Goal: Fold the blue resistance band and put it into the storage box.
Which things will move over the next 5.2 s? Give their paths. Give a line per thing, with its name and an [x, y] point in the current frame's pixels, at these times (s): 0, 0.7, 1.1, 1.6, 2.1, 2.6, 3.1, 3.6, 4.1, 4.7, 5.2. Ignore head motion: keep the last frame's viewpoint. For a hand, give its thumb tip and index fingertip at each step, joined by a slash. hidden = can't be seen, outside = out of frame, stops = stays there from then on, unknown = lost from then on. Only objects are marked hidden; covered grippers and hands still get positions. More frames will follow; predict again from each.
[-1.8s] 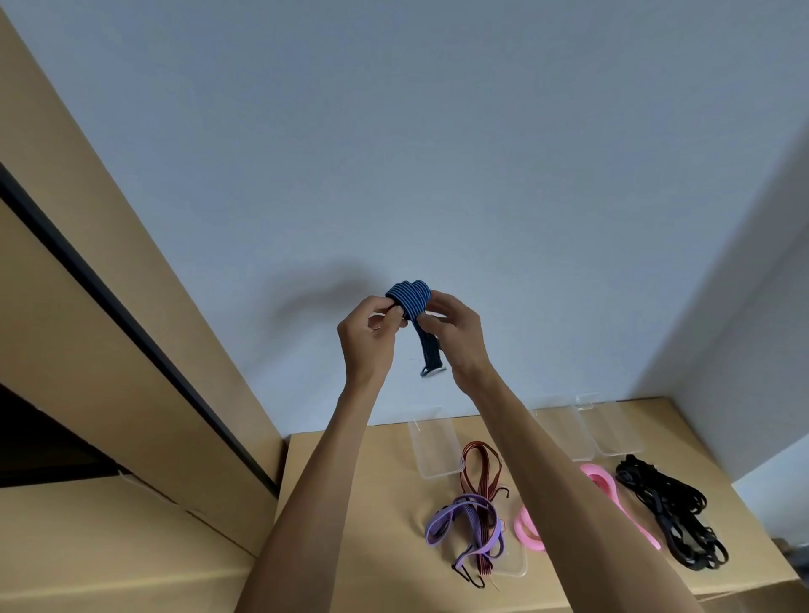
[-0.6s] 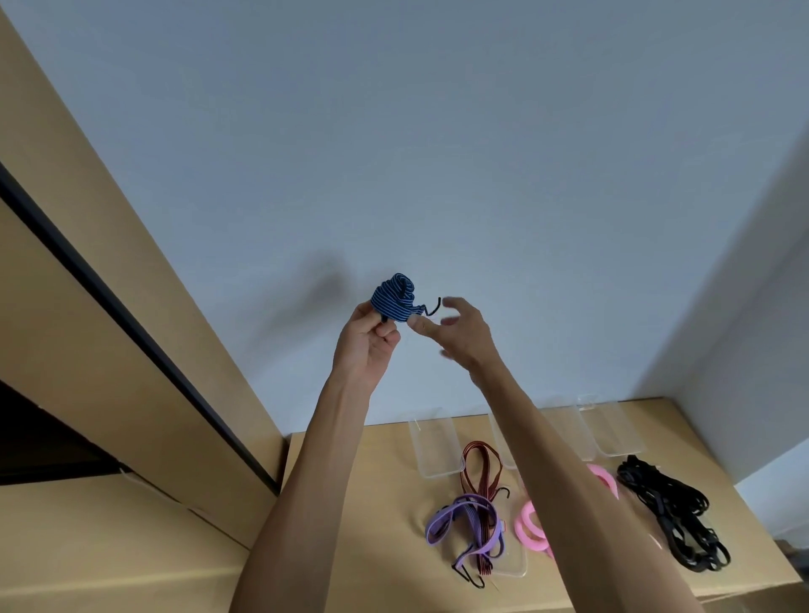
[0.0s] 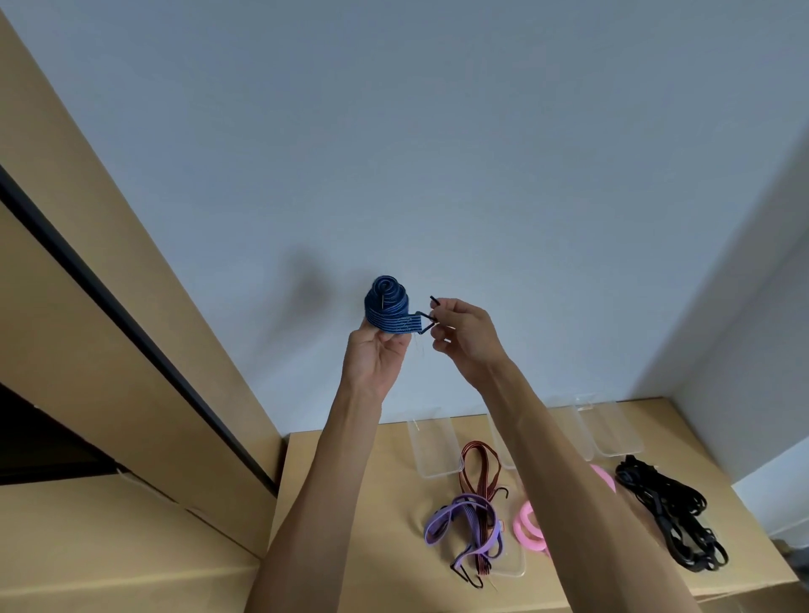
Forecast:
blue striped resistance band: [388, 306] [417, 333] [401, 327] [404, 324] [395, 333] [399, 339] [403, 333] [405, 374] [436, 448] [430, 422] [428, 429]
left hand: [395, 318]/[396, 301] [401, 322]/[415, 317] [389, 325]/[396, 311] [396, 326]/[400, 309] [386, 329]/[393, 313] [386, 328]/[403, 319] [383, 332]/[398, 323] [390, 378]/[385, 365] [412, 453]/[417, 435] [415, 432]/[418, 421] [418, 433]/[419, 426]
right hand: [432, 317]/[428, 312] [433, 302]/[421, 310] [428, 299]/[418, 307] [433, 305]/[423, 310] [422, 328]/[415, 325] [413, 335]/[413, 328] [413, 310]/[406, 319] [409, 380]/[422, 361] [430, 458]/[442, 437] [436, 424]/[437, 411] [441, 431]/[439, 423]

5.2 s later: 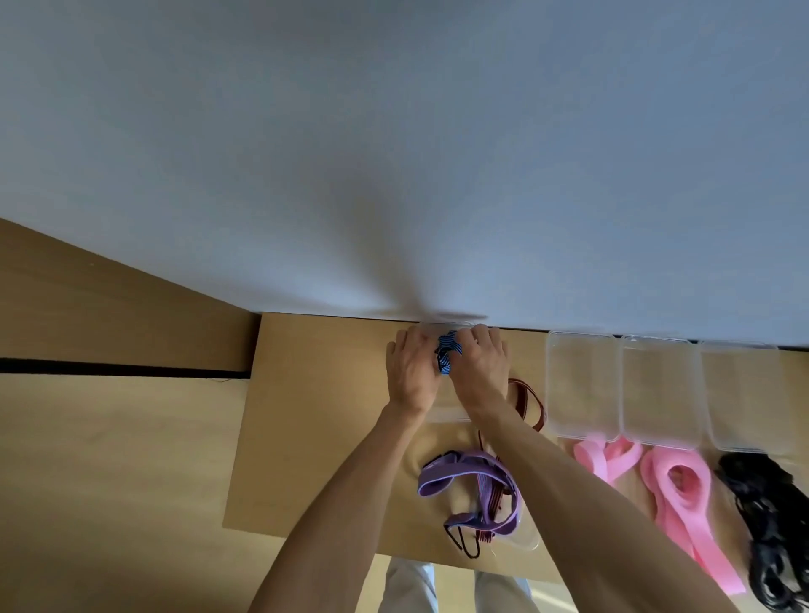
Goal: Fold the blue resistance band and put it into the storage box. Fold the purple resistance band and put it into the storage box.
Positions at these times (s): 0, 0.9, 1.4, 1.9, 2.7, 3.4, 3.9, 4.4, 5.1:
purple resistance band: [473, 488] [473, 488] [473, 488] [468, 490] [464, 522] [486, 495] [463, 572] [465, 549] [464, 542]
left hand: [429, 362]/[433, 354] [431, 365]/[430, 342] [430, 370]/[412, 335] [450, 473]/[444, 457] [431, 471]/[440, 459] [450, 577]/[448, 572] [448, 542]/[456, 550] [462, 518]/[459, 532] [406, 565]/[419, 575]
right hand: [465, 363]/[464, 352] [461, 371]/[456, 359] [464, 372]/[459, 346] [479, 458]/[477, 439] [443, 473]/[442, 459] [495, 495]/[499, 494] [568, 543]/[579, 514] [451, 571]/[455, 540] [483, 535]/[490, 560]

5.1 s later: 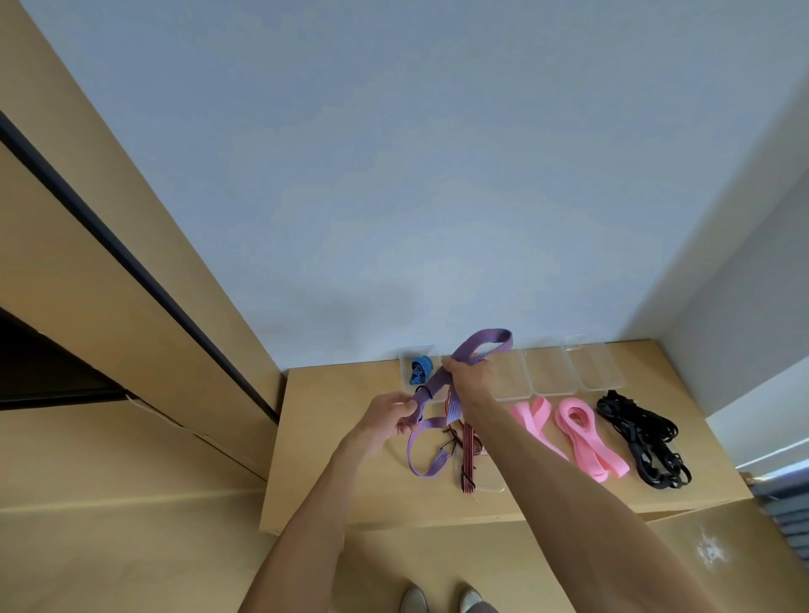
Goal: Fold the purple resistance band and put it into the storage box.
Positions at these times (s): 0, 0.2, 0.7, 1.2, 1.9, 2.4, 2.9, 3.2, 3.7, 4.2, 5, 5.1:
purple resistance band: [440, 392] [437, 406] [430, 418] [405, 325] [442, 388] [406, 366] [392, 341] [388, 297] [382, 275] [411, 331] [365, 250] [366, 249]
left hand: [412, 409]/[420, 411] [403, 405]/[412, 402] [403, 352]/[410, 352] [384, 321]/[387, 318] [378, 346]/[389, 345] [360, 315]/[357, 315] [370, 273]/[374, 271] [363, 222]/[370, 225] [354, 213]/[359, 231] [363, 287]/[363, 290] [327, 229]/[333, 231] [325, 226]/[332, 229]
right hand: [445, 364]/[449, 370] [462, 394]/[462, 394] [421, 376]/[412, 374] [402, 326]/[404, 329] [405, 336]/[412, 330] [383, 321]/[388, 309] [382, 289]/[400, 294] [382, 247]/[388, 271] [383, 255]/[376, 243] [398, 295]/[395, 297] [359, 251]/[370, 260] [370, 254]/[386, 264]

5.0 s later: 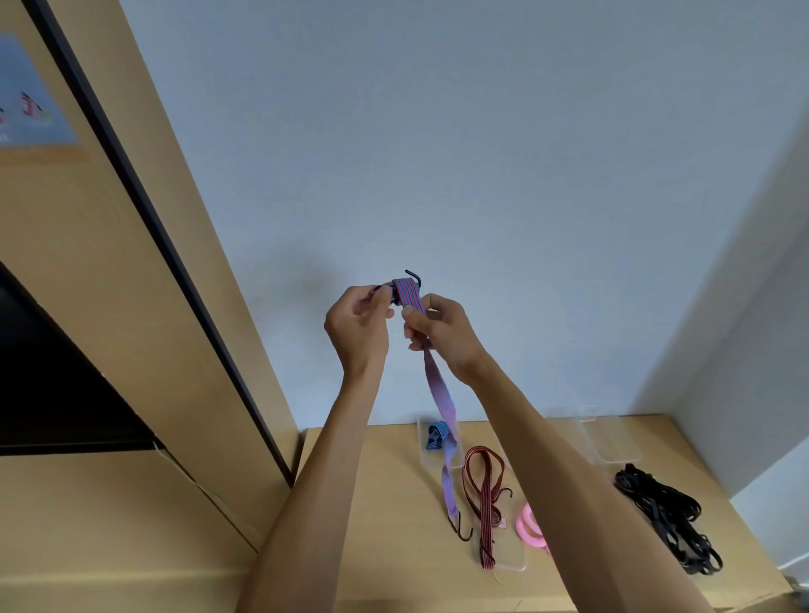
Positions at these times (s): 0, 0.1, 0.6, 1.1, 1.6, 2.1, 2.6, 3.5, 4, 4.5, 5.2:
purple resistance band: [415, 310] [416, 309] [428, 373] [420, 356] [418, 333] [415, 321] [411, 312] [407, 383] [409, 344] [406, 316] [413, 350]
left hand: [380, 293]/[385, 295] [379, 290]/[386, 293] [411, 346]/[419, 350] [409, 337]/[408, 339] [394, 311]/[394, 314] [386, 306]/[387, 307] [387, 305]/[394, 304] [399, 368]/[403, 367] [394, 334]/[393, 337] [384, 320]/[386, 322] [404, 337]/[414, 341]
right hand: [405, 311]/[414, 319] [413, 315]/[427, 323] [432, 370]/[421, 360] [425, 352]/[433, 349] [410, 302]/[418, 319] [427, 313]/[422, 317] [416, 340]/[416, 334] [419, 378]/[421, 377] [407, 332]/[413, 345] [421, 328]/[422, 329] [413, 381]/[406, 369]

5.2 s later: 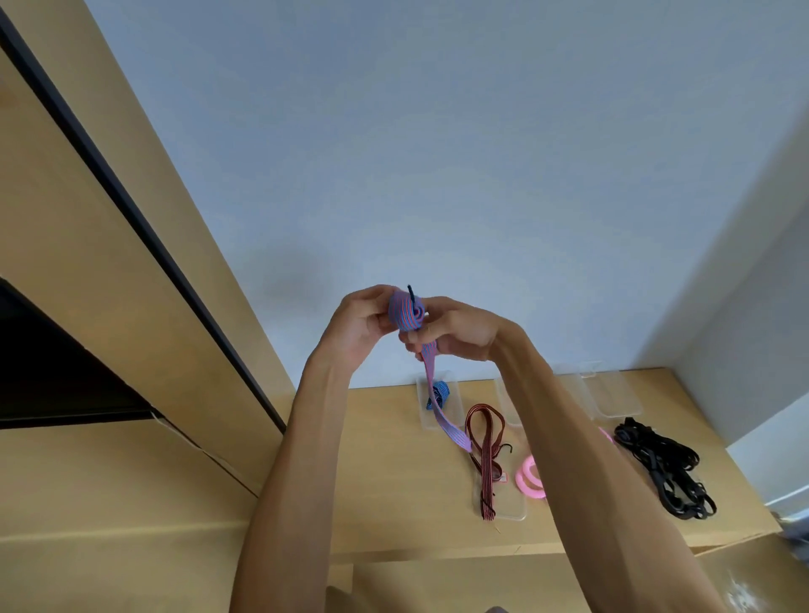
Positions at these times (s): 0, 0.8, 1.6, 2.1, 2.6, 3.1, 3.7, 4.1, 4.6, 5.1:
purple resistance band: [408, 313] [401, 373] [412, 345] [397, 316] [383, 267] [410, 272] [421, 263] [423, 264] [417, 266] [425, 255]
left hand: [398, 299]/[410, 303] [415, 335]/[418, 347] [389, 349]/[396, 341] [400, 318]/[386, 337] [369, 281]/[369, 284] [392, 278]/[396, 283] [400, 273]/[409, 282] [401, 288]/[404, 283] [403, 290]/[404, 279] [402, 276]/[402, 265]
right hand: [410, 346]/[401, 334] [415, 394]/[404, 395] [426, 334]/[427, 330] [397, 313]/[400, 319] [392, 303]/[393, 310] [410, 288]/[418, 295] [421, 272]/[417, 266] [419, 267]/[423, 275] [419, 270]/[422, 271] [429, 261]/[446, 289]

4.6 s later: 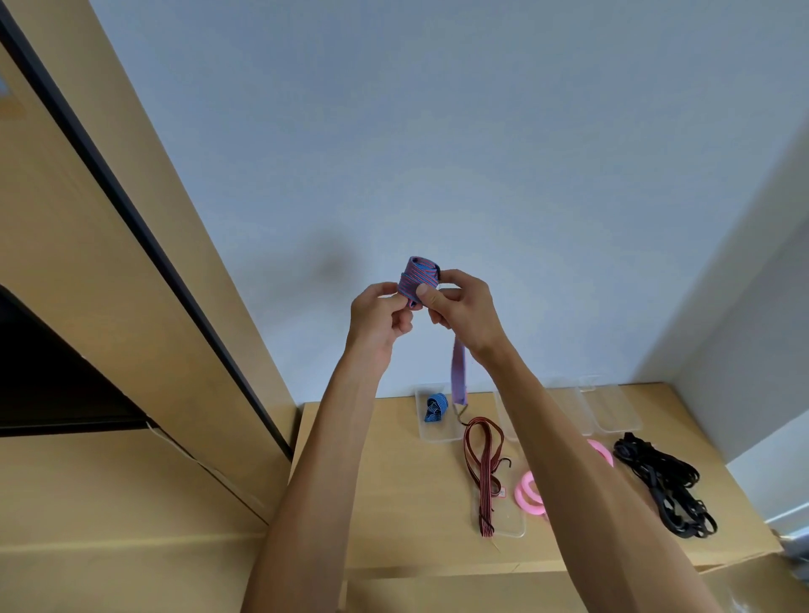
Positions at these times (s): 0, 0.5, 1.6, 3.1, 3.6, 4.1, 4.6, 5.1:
purple resistance band: [420, 281] [428, 269] [415, 273] [425, 281] [423, 277] [423, 339] [418, 337] [416, 282]
left hand: [405, 303]/[407, 293] [405, 290]/[404, 279] [394, 280]/[394, 288] [410, 292]/[412, 299] [403, 285]/[407, 292] [402, 329]/[404, 332] [405, 332]/[403, 338] [403, 298]/[403, 302]
right hand: [422, 285]/[425, 285] [431, 276]/[449, 304] [437, 264]/[440, 265] [442, 275]/[437, 270] [441, 280]/[438, 269] [451, 354]/[450, 348] [428, 338]/[433, 337] [442, 306]/[434, 291]

